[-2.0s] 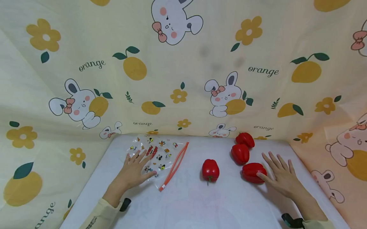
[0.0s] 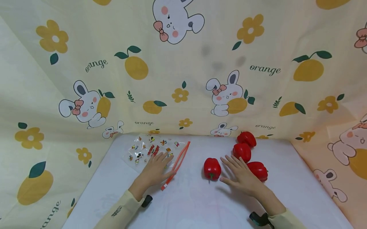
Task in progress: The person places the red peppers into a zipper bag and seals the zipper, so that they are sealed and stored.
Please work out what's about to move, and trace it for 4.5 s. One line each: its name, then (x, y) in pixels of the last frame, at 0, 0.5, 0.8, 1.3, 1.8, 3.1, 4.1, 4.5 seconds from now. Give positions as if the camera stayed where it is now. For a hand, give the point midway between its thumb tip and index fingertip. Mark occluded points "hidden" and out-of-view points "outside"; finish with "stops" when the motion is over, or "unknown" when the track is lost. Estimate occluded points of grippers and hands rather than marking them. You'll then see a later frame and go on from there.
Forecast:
red bell pepper: (212, 169) (212, 169) (209, 169) (204, 171) (202, 171) (194, 163) (191, 164) (190, 162)
right hand: (224, 170) (215, 170) (211, 170) (204, 172) (206, 171) (202, 166) (199, 165) (199, 164)

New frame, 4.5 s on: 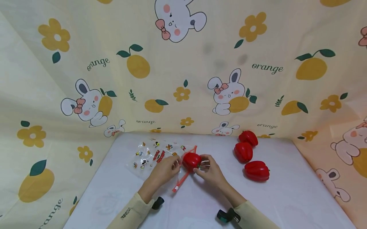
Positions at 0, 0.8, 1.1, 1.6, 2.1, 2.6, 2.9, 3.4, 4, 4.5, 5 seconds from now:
red bell pepper: (192, 162) (186, 159) (186, 159) (185, 159) stops
right hand: (200, 163) (196, 161) (196, 161) (195, 161) (199, 162) (211, 164) (222, 164) (238, 162) (255, 164) (259, 169) (262, 171)

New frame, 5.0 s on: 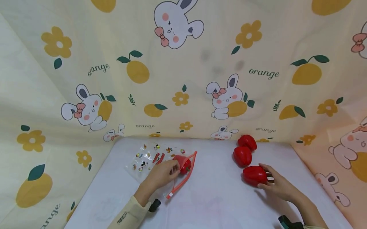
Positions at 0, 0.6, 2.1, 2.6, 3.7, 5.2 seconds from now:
red bell pepper: (181, 163) (181, 164) (182, 163) (181, 163) (177, 160) (172, 154)
red bell pepper: (255, 176) (243, 175) (203, 175) (200, 175) (192, 172) (185, 163)
right hand: (261, 175) (251, 176) (210, 175) (207, 175) (201, 174) (195, 166)

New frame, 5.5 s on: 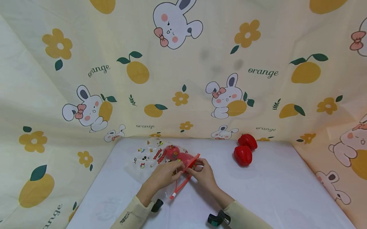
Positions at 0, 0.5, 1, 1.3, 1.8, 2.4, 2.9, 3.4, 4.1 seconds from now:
right hand: (195, 165) (195, 165) (196, 165) (200, 166) (216, 165) (240, 159) (250, 156) (249, 157) (247, 158)

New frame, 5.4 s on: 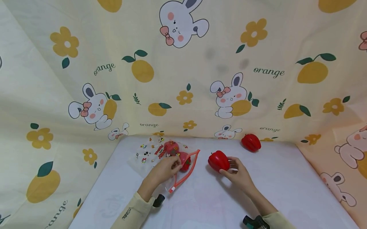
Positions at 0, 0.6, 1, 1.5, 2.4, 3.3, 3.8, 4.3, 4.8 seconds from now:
red bell pepper: (218, 162) (210, 167) (202, 171) (194, 174) (188, 174) (187, 173) (185, 173) (183, 173) (180, 173)
right hand: (227, 164) (218, 169) (210, 173) (202, 175) (196, 173) (197, 176) (196, 175) (192, 175) (189, 172)

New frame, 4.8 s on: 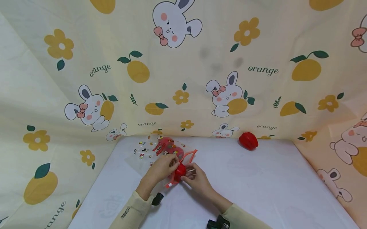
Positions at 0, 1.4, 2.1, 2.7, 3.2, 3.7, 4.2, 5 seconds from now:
right hand: (186, 172) (186, 171) (204, 167) (223, 156) (240, 146) (253, 141) (258, 142) (253, 145)

